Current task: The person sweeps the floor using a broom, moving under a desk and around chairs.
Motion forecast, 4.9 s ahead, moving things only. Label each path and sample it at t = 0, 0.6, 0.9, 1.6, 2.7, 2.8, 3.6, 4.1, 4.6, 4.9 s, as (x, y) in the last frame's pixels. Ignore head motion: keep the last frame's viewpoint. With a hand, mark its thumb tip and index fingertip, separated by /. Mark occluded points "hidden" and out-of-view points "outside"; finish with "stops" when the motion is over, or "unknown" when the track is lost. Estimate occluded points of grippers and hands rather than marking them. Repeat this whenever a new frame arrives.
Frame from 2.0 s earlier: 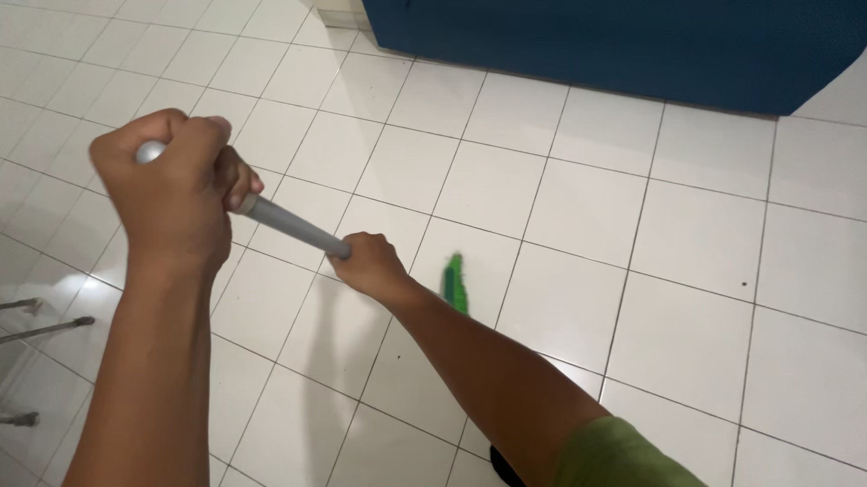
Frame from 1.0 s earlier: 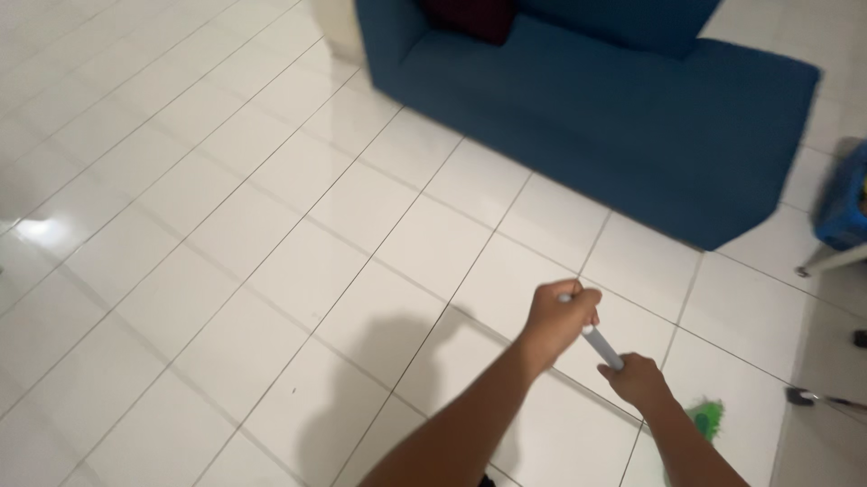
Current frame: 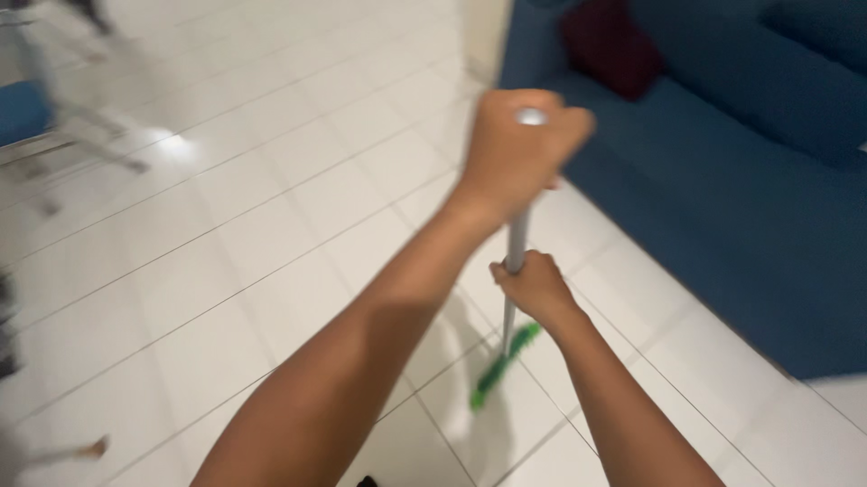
green broom with gray handle: (513, 271) (632, 413) (531, 264) (401, 140) (643, 273) (610, 222) (657, 227) (713, 332) (563, 136) (521, 93)
left hand: (578, 121)/(555, 161) (604, 307)/(586, 320) (536, 138)/(508, 153) outside/(366, 10) (658, 161)/(646, 177) (644, 93)/(624, 115) (711, 85)/(684, 108) (730, 247)/(714, 259) outside/(582, 20) outside
right hand: (497, 268)/(507, 276) (603, 414)/(615, 422) (520, 278)/(529, 287) (403, 161)/(410, 177) (618, 290)/(620, 295) (588, 241)/(590, 250) (626, 246)/(638, 259) (687, 351)/(699, 364) (550, 161)/(560, 173) (496, 113)/(507, 127)

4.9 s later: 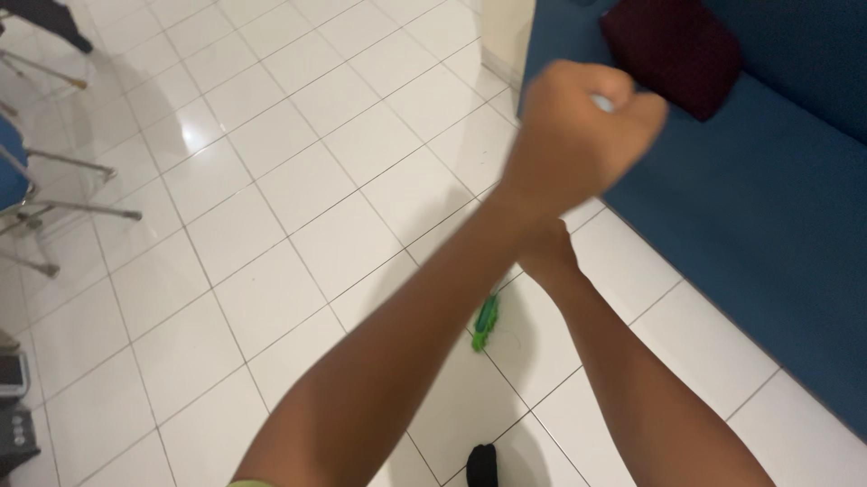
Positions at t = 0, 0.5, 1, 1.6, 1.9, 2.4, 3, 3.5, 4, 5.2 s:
green broom with gray handle: (539, 237) (695, 309) (806, 428) (623, 216) (669, 225) (794, 334) (595, 192) (510, 137) (710, 310) (484, 145)
left hand: (655, 97)/(610, 137) (702, 176)/(682, 197) (803, 320)/(798, 330) (697, 92)/(689, 133) (802, 88)/(762, 140) (836, 289)/(824, 304) (633, 54)/(611, 78) outside/(498, 18) (701, 226)/(699, 240) (473, 47)/(468, 82)
right hand: (501, 224)/(516, 234) (663, 306)/(660, 309) (747, 412)/(761, 423) (569, 218)/(574, 225) (600, 229)/(610, 239) (745, 304)/(764, 321) (569, 204)/(580, 217) (491, 155)/(506, 167) (687, 330)/(709, 338) (456, 163)/(469, 173)

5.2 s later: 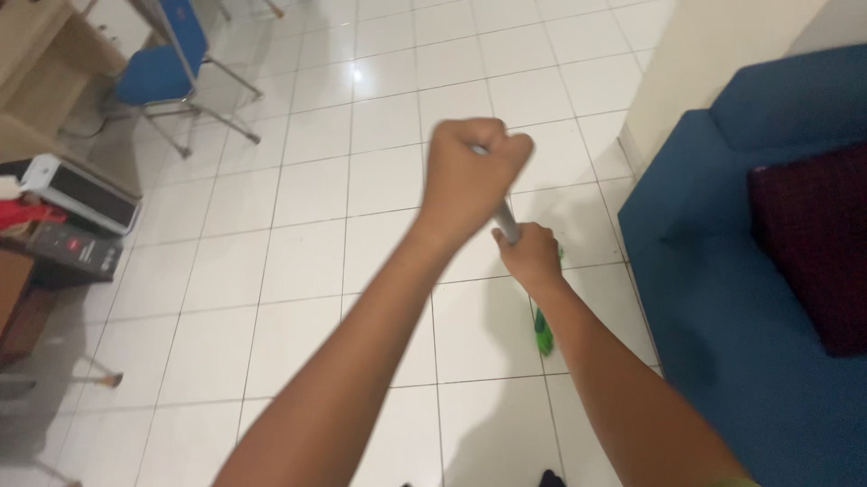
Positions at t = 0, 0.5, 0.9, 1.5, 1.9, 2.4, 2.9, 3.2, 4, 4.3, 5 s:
green broom with gray handle: (512, 237) (470, 362) (428, 470) (497, 379) (527, 299) (564, 185) (521, 216) (437, 350) (381, 324) (364, 279) (301, 292)
left hand: (517, 143)/(489, 179) (541, 159)/(475, 194) (440, 340)/(446, 373) (490, 374)/(486, 389) (516, 310)/(511, 316) (556, 197)/(556, 203) (509, 229)/(512, 232) (433, 347)/(433, 364) (388, 327)/(390, 329) (374, 275)/(378, 276) (321, 298)/(324, 301)
right hand: (493, 232)/(505, 246) (421, 369)/(444, 369) (394, 421)/(408, 426) (503, 248)/(528, 261) (533, 168)/(564, 176) (581, 88)/(623, 97) (533, 93)/(574, 105) (416, 236)/(447, 238) (330, 259)/(360, 256) (310, 246)/(347, 241) (233, 211)/(269, 210)

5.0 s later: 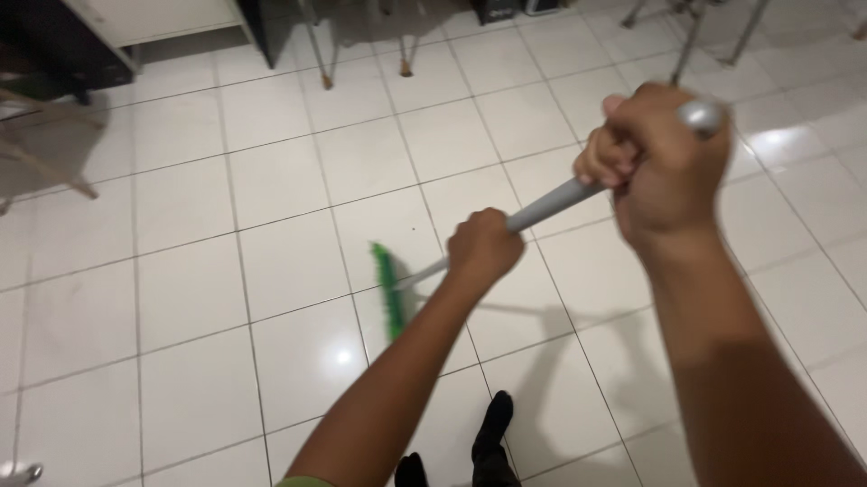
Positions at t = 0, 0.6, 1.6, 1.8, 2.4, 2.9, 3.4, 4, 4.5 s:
green broom with gray handle: (516, 222) (412, 209) (425, 115) (376, 128) (358, 126) (395, 103) (349, 58) (329, 115) (428, 46)
left hand: (510, 235)/(508, 239) (412, 219)/(411, 219) (434, 144)/(441, 143) (380, 151)/(387, 150) (374, 154)/(370, 155) (440, 112)/(436, 122) (369, 94)/(371, 98) (342, 141)/(340, 148) (453, 72)/(455, 85)
right hand: (623, 103)/(645, 154) (445, 124)/(460, 156) outside/(446, 16) (414, 21)/(435, 53) (371, 20)/(383, 43) (340, 14)/(355, 34) outside (337, 37)/(344, 61) outside

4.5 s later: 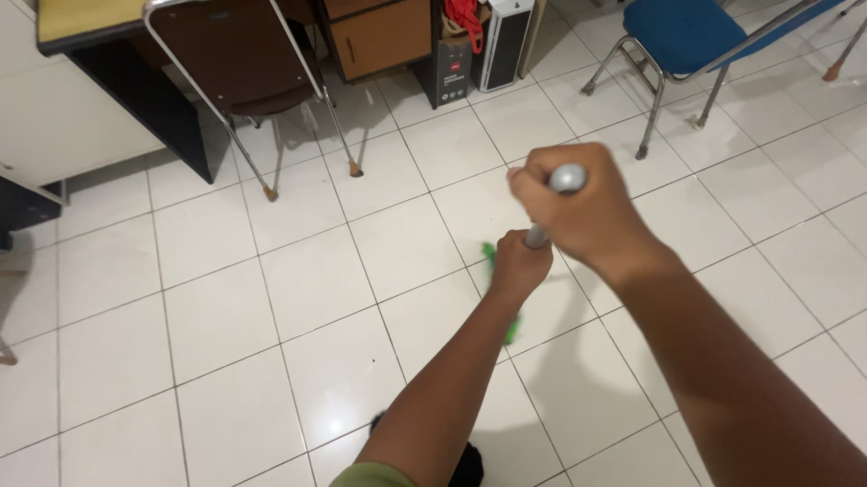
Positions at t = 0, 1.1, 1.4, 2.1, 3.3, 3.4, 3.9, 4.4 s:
green broom with gray handle: (534, 239) (273, 233) (330, 178) (454, 121) (453, 92) (468, 96) (443, 81) (333, 100)
left hand: (545, 238)/(545, 247) (294, 249)/(291, 251) (350, 203)/(348, 203) (485, 143)/(483, 156) (468, 120)/(468, 130) (493, 115)/(490, 128) (465, 114)/(466, 124) (359, 130)/(354, 131)
right hand: (518, 179)/(548, 213) (288, 171)/(298, 188) (344, 86)/(349, 103) (428, 6)/(451, 35) outside/(471, 8) (451, 6)/(463, 22) outside (350, 31)/(351, 57)

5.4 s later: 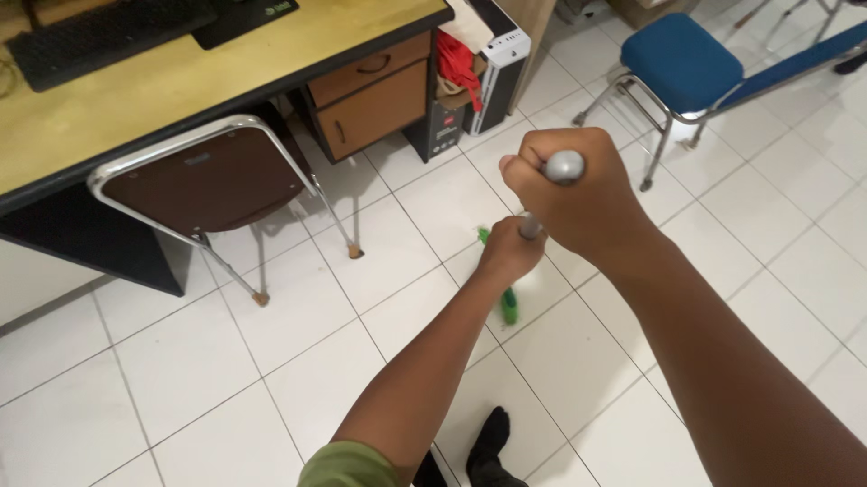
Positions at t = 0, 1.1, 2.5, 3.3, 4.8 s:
green broom with gray handle: (530, 227) (448, 210) (423, 82) (584, 25) (657, 5)
left hand: (547, 225)/(540, 241) (451, 223)/(451, 221) (437, 109)/(429, 113) (587, 74)/(582, 84) (634, 49)/(631, 60)
right hand: (509, 166)/(548, 197) (482, 105)/(501, 134) (466, 36)/(456, 52) outside outside

